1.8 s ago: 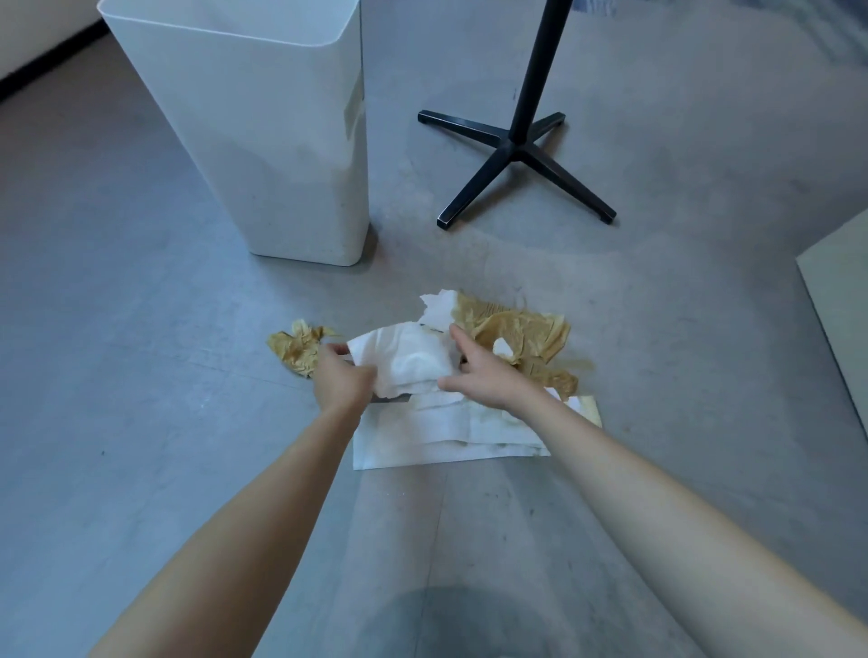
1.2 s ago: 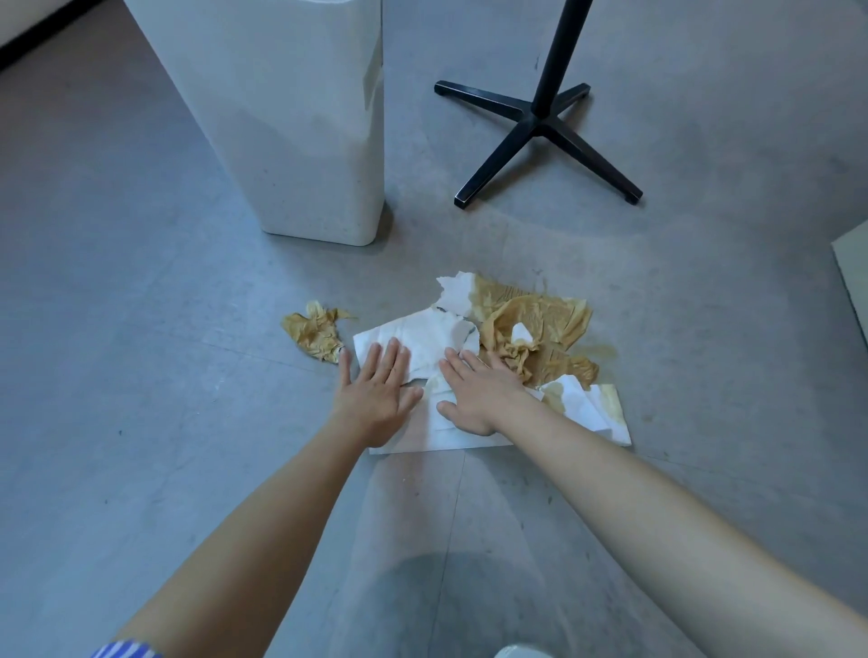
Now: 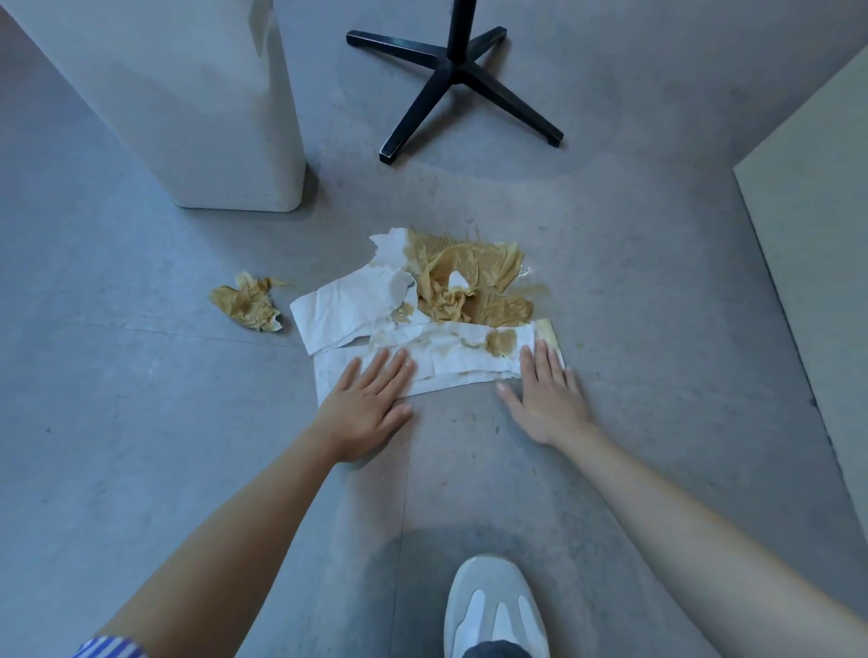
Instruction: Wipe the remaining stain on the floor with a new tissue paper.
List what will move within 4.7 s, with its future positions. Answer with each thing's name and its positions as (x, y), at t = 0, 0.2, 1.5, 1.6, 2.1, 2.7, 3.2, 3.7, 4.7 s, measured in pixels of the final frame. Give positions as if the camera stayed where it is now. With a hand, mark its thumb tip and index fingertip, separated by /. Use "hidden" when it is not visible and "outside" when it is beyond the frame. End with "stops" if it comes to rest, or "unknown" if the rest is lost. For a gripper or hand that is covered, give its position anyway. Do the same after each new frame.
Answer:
long white tissue strip: (441, 357) (441, 357) (432, 366) (430, 366) (444, 395) (424, 432) (432, 432) (422, 433) (442, 486)
left hand: (411, 404)/(411, 356) (385, 407)/(385, 359) (334, 375)/(335, 376) (332, 371)/(332, 374) (322, 396)/(322, 397) (347, 443)/(337, 410) (399, 472)/(403, 410) (347, 469)/(352, 417) (337, 507)/(328, 489)
right hand: (502, 381)/(528, 343) (462, 398)/(483, 347) (547, 358)/(543, 359) (546, 359)/(541, 367) (584, 375)/(577, 373) (520, 402)/(525, 358) (425, 478)/(428, 411) (500, 437)/(495, 396) (561, 452)/(561, 452)

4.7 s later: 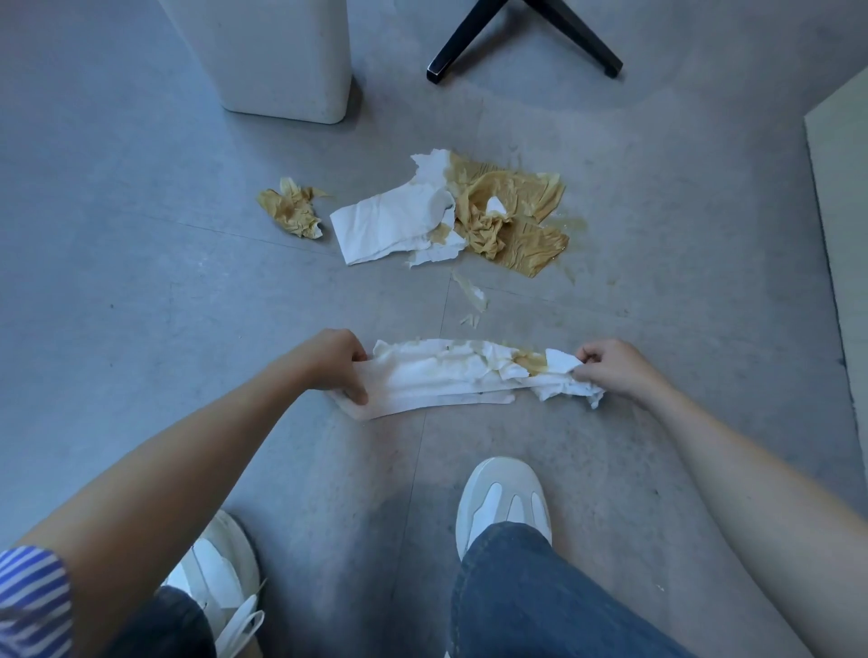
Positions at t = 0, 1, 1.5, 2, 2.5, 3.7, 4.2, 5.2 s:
long white tissue strip: (468, 373) (458, 374) (466, 375) (465, 363) (488, 351) (469, 290) (470, 290) (487, 293)
left hand: (364, 399)/(357, 383) (397, 416)/(412, 371) (398, 380)/(392, 351) (440, 368)/(439, 332) (494, 336)/(497, 312) (475, 291)/(471, 258) (468, 353)/(462, 309) (474, 351)/(481, 309)
right hand: (578, 376)/(579, 375) (521, 416)/(500, 373) (569, 394)/(562, 364) (571, 319)/(569, 315) (584, 283)/(570, 270) (486, 264)/(481, 260) (502, 304)/(513, 262) (478, 333)/(496, 294)

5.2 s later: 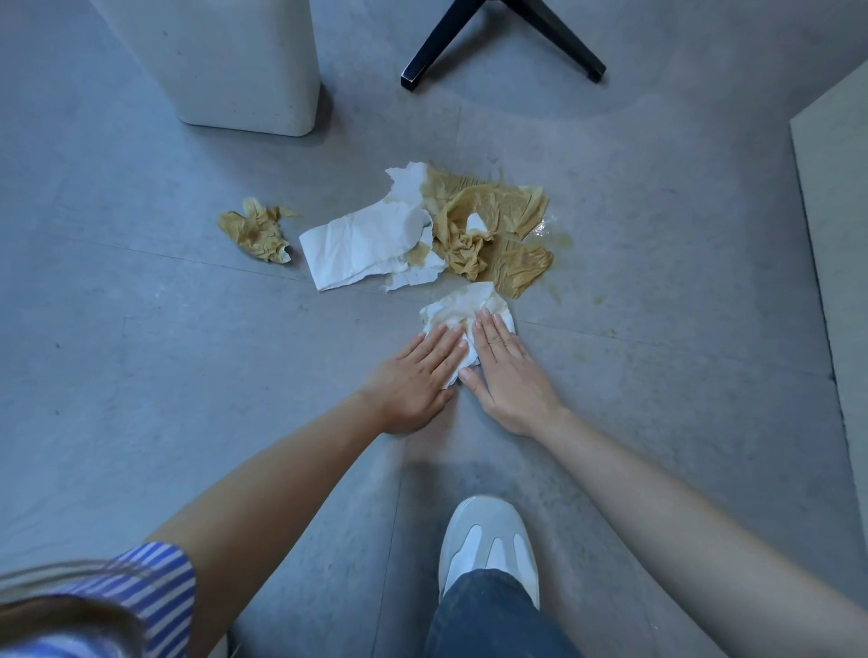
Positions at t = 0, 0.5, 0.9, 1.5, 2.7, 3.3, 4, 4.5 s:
long white tissue strip: (468, 322) (488, 325) (490, 328) (441, 350) (582, 278) (555, 281) (562, 286) (570, 199)
left hand: (455, 385)/(462, 337) (442, 350)/(446, 302) (438, 369)/(444, 353) (397, 379)/(397, 366) (436, 330)/(423, 274) (435, 331)/(412, 274) stops
right hand: (458, 367)/(478, 320) (477, 357)/(492, 306) (469, 356)/(480, 312) (450, 393)/(433, 366) (583, 310)/(591, 275) (518, 308)/(552, 276) (601, 304)/(598, 283) (608, 208)/(605, 202)

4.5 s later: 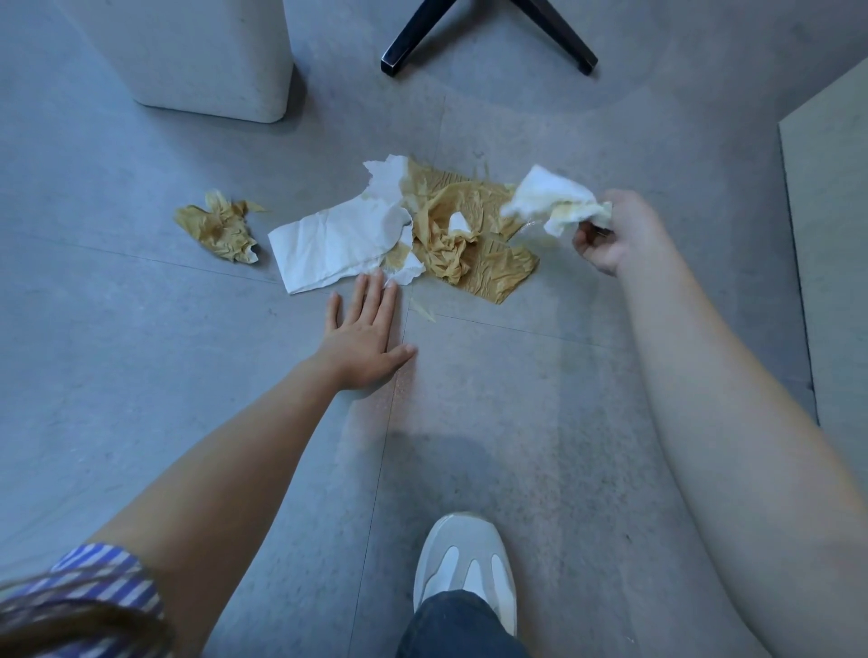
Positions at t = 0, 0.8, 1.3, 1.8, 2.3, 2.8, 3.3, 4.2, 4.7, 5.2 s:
long white tissue strip: (556, 201) (550, 233) (550, 228) (564, 254) (534, 219) (520, 241) (525, 257) (456, 218) (475, 228) (560, 230)
large brown soaked tissue: (465, 228) (465, 228) (465, 228) (465, 228) (465, 228) (465, 228) (466, 218) (450, 210) (460, 213) (496, 194)
right hand: (596, 212)/(592, 206) (509, 267)/(535, 237) (511, 259)/(531, 226) (571, 298)/(553, 257) (502, 248)/(515, 218) (505, 264)/(511, 243) (522, 221)/(520, 215) (451, 233)/(451, 198) (462, 262)/(459, 241) (553, 186)/(571, 176)

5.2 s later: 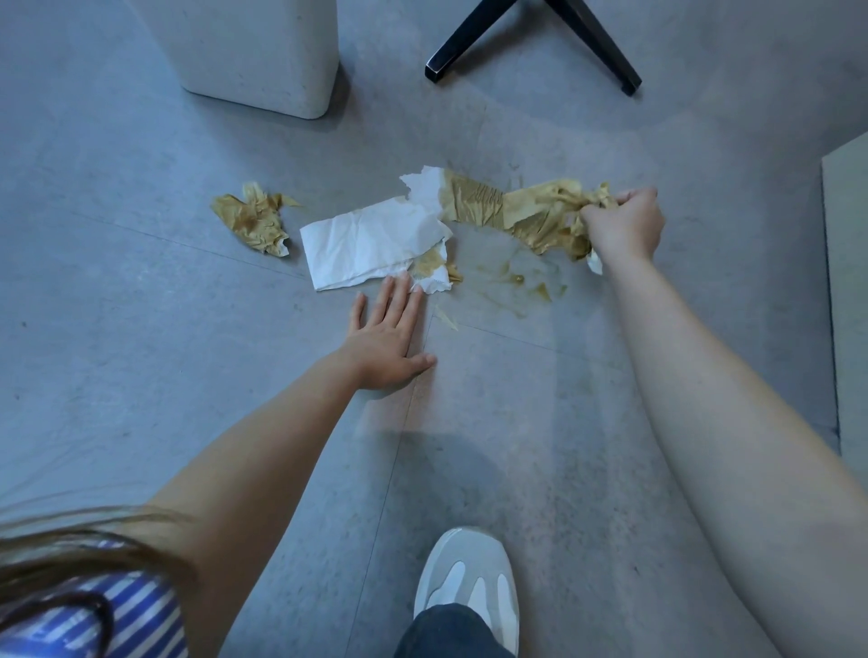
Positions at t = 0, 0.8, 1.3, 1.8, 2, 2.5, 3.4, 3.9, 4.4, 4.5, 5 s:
long white tissue strip: (595, 255) (521, 233) (519, 240) (485, 136) hidden hidden hidden hidden hidden hidden hidden
large brown soaked tissue: (533, 213) (497, 206) (489, 208) (492, 200) (449, 178) (467, 187) (510, 220) (531, 235) (535, 234) (534, 234) (523, 225)
right hand: (594, 210)/(612, 201) (520, 246)/(516, 207) (523, 249)/(524, 210) (471, 145)/(488, 131) (442, 187)/(436, 142) (483, 196)/(468, 180) (509, 238)/(513, 199) (548, 247)/(537, 218) (556, 240)/(562, 207) (557, 241)/(570, 220) (504, 260)/(505, 228)

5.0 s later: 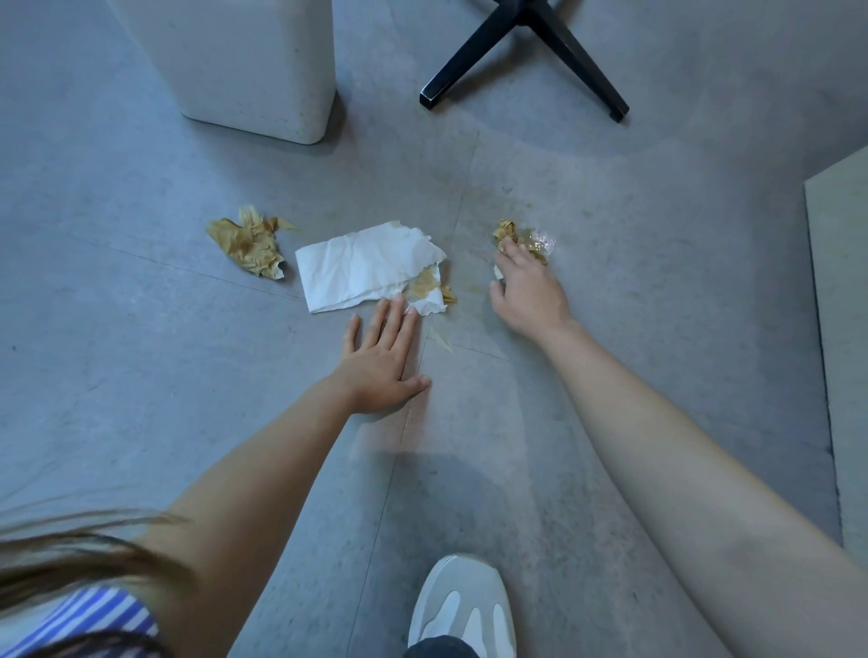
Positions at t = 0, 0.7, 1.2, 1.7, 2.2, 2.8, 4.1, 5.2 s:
folded white tissue: (369, 267) (372, 263) (394, 270) (363, 277) (396, 244) (434, 269) (541, 303) (543, 306)
left hand: (428, 372)/(411, 304) (348, 318)/(342, 279) (381, 343)/(377, 297) (344, 338)/(319, 286) (347, 342)/(314, 284) (348, 342)/(317, 284) (396, 335)/(376, 276) (397, 338)/(375, 279)
right hand: (498, 278)/(498, 247) (413, 325)/(425, 282) (419, 283)/(430, 239) (368, 291)/(375, 246) (390, 265)/(397, 222) (451, 286)/(439, 247) (520, 318)/(538, 287) (503, 351)/(521, 312)

